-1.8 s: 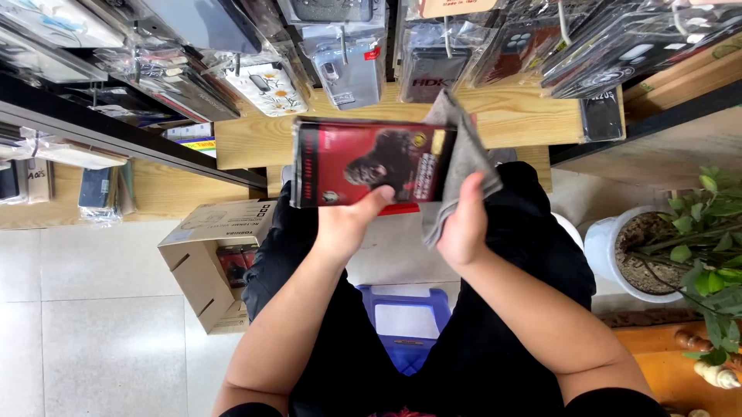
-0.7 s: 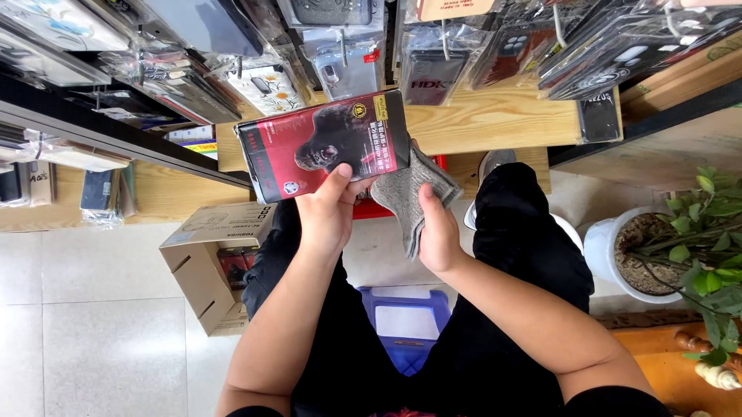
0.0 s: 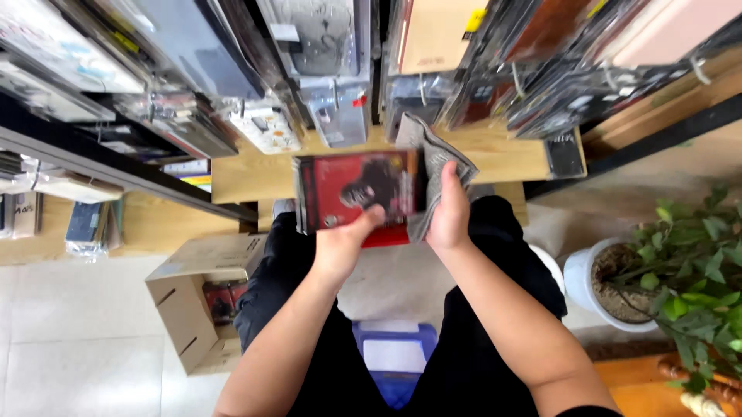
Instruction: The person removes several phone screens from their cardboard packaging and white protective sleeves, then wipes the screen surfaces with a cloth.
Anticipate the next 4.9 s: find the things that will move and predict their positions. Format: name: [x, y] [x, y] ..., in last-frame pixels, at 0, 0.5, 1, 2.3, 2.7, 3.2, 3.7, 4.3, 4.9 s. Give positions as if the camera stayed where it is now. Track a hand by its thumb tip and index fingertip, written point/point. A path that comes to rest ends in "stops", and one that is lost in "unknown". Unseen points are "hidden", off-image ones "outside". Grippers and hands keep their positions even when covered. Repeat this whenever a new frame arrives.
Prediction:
red and black gorilla-print box: [357, 190] [314, 169] [288, 165] [350, 177] [371, 185] [379, 189] [388, 198] [378, 198] [356, 204]
gray cloth: [434, 164] [376, 218] [452, 149] [473, 148] [463, 158] stops
left hand: [382, 208]/[364, 180] [347, 176]/[315, 159] [319, 180]/[287, 156] [360, 200]/[346, 186] [364, 208]/[351, 190] [385, 225]/[354, 158] [384, 236]/[358, 161] [368, 228]/[354, 164] [383, 209]/[319, 170]
right hand: [447, 164]/[429, 145] [390, 189]/[377, 186] [462, 147]/[463, 158] [436, 159]/[451, 141] [397, 190]/[401, 151] [388, 200]/[400, 183] [423, 176]/[406, 183] [409, 208]/[388, 197] [365, 238]/[385, 234]

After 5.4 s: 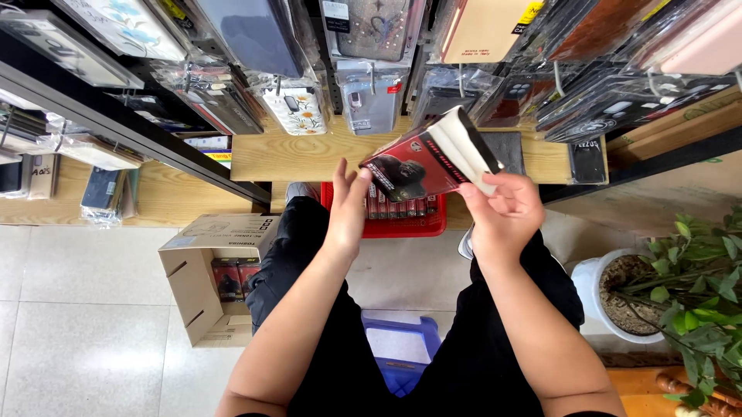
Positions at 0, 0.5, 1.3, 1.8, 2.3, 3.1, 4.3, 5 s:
red and black gorilla-print box: [427, 162] [384, 162] [379, 157] [341, 148] [357, 162] [348, 163] stops
stack of white sleeves: hidden hidden hidden [597, 163] [570, 178] [514, 183] [422, 135] [418, 143]
left hand: [361, 163]/[346, 164] [336, 181]/[335, 170] [350, 131]/[322, 137] [286, 133]/[294, 151] [336, 158]/[327, 171] [335, 160]/[328, 178] [406, 167]/[398, 150] [403, 169]/[400, 152]
right hand: [476, 187]/[499, 183] [463, 178]/[479, 154] [441, 163]/[434, 158] [529, 137]/[528, 136] [541, 137]/[528, 139] [505, 141]/[500, 141] [423, 161]/[423, 144] [415, 169]/[419, 162]

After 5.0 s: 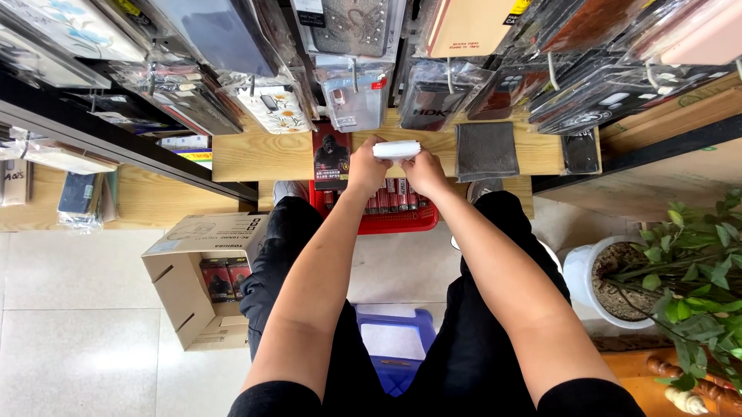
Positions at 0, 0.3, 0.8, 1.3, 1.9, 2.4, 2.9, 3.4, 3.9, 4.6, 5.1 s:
white sleeve with handwriting: hidden hidden hidden hidden [416, 154] [362, 195] [366, 214] [367, 221] [402, 254] [425, 266] [434, 286]
black glass phone screen: hidden hidden hidden hidden hidden hidden hidden [369, 153] [430, 206] [454, 201] [489, 193]
left hand: [390, 163]/[386, 145] [392, 172]/[384, 155] [394, 159]/[375, 147] [396, 155]/[379, 151] [390, 169]/[368, 159] [349, 160]/[367, 153] [331, 177]/[409, 184] [347, 186]/[401, 185] [425, 253]/[442, 243] [450, 276]/[458, 251] [435, 276]/[476, 260]
right hand: [402, 163]/[407, 155] [406, 171]/[409, 160] [409, 152]/[415, 153] [400, 148]/[414, 143] [421, 156]/[430, 157] [374, 219]/[371, 218] [364, 256]/[370, 268] [383, 275]/[373, 265] [439, 207]/[438, 210] [468, 175]/[441, 168] [564, 133]/[513, 131]

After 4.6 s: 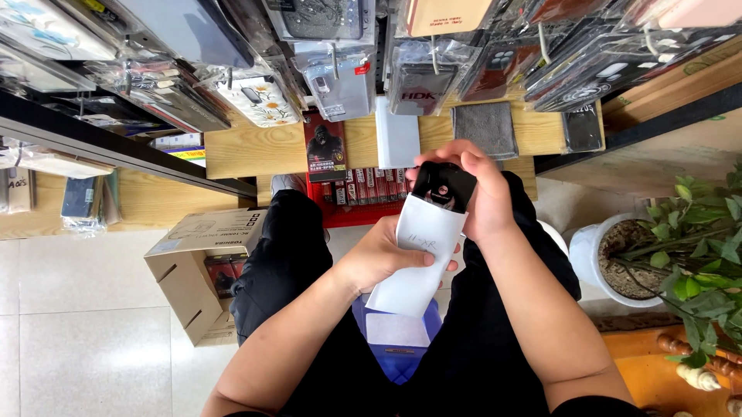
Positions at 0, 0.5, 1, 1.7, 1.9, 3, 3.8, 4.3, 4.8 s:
white sleeve with handwriting: [417, 255] [427, 274] [416, 289] [378, 246] [364, 238] [321, 178] [356, 183] [329, 174] [296, 164]
black glass phone screen: [444, 186] [482, 176] [433, 214] [407, 243] [394, 235] [361, 216] [386, 231] [365, 218] [339, 207]
left hand: [442, 263]/[451, 237] [427, 264]/[470, 245] [398, 210]/[461, 223] [385, 202]/[430, 217] [364, 190]/[422, 201] [316, 174]/[361, 170] [359, 196]/[400, 193] [320, 174]/[367, 170] [299, 166]/[364, 167]
right hand: [457, 158]/[430, 153] [556, 108]/[504, 109] [473, 139]/[424, 156] [440, 156]/[414, 154] [432, 159]/[418, 151] [378, 279]/[345, 228] [407, 216]/[392, 155] [372, 290]/[338, 233] [369, 324]/[326, 278]

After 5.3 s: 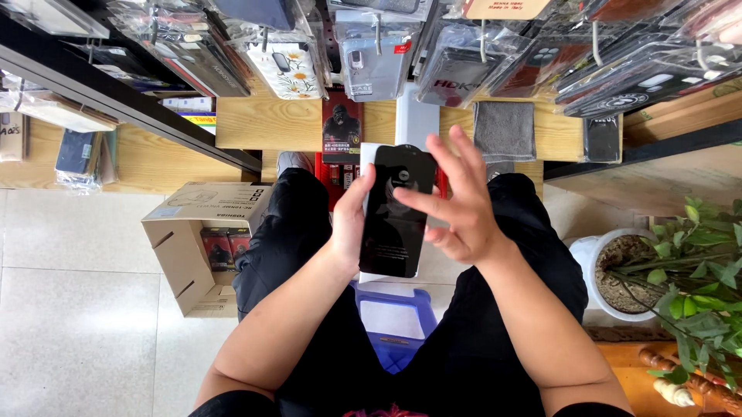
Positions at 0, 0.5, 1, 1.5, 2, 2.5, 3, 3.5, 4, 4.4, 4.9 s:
white sleeve with handwriting: [368, 159] [384, 168] [357, 150] [394, 171] [340, 143] [372, 162] [404, 186] [387, 175] [373, 221] [367, 256] [355, 237]
black glass phone screen: [398, 212] [408, 222] [387, 202] [412, 225] [376, 191] [397, 209] [419, 228] [412, 219] [408, 210] [378, 189] [344, 170]
left hand: [370, 165]/[416, 173] [389, 169]/[433, 183] [364, 156]/[419, 165] [397, 183]/[436, 190] [335, 142]/[404, 156] [381, 162]/[432, 172] [410, 196]/[440, 195] [392, 187]/[424, 176] [380, 165]/[430, 172] [342, 149]/[398, 144] [301, 137]/[359, 121]
right hand: [437, 240]/[398, 191] [451, 218]/[433, 152] [391, 283]/[357, 233] [442, 225]/[418, 161] [373, 313]/[339, 263] [398, 268]/[367, 217] [431, 230]/[416, 164] [444, 219]/[437, 145] [449, 214]/[439, 139] [424, 247]/[400, 177] [419, 275]/[386, 212]

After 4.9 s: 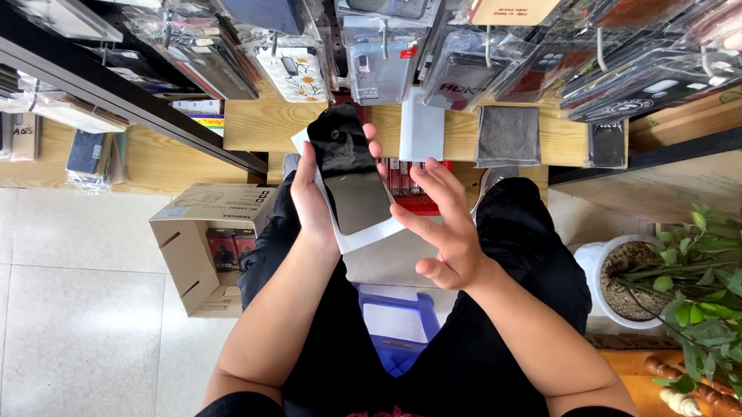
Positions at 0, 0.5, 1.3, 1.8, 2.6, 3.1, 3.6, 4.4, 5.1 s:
white sleeve with handwriting: [359, 237] [353, 214] [374, 230] [364, 218] [395, 203] [408, 194] [407, 194] [393, 194] [394, 191]
black glass phone screen: [350, 171] [365, 172] [352, 171] [369, 175] [417, 212] [427, 209] [435, 201] [469, 203] [467, 200]
left hand: [308, 139]/[366, 123] [320, 141]/[336, 110] [298, 144]/[330, 112] [319, 137]/[375, 129] [439, 228]/[418, 145] [448, 225]/[416, 142] [443, 218]/[407, 139] [390, 176]/[395, 134] [400, 175]/[405, 130]
right hand: [423, 276]/[391, 214] [395, 290]/[369, 236] [423, 265]/[406, 204] [407, 290]/[385, 235] [442, 248]/[420, 194] [444, 178]/[452, 172] [460, 186]/[442, 148] [519, 179]/[450, 147] [515, 167]/[449, 145]

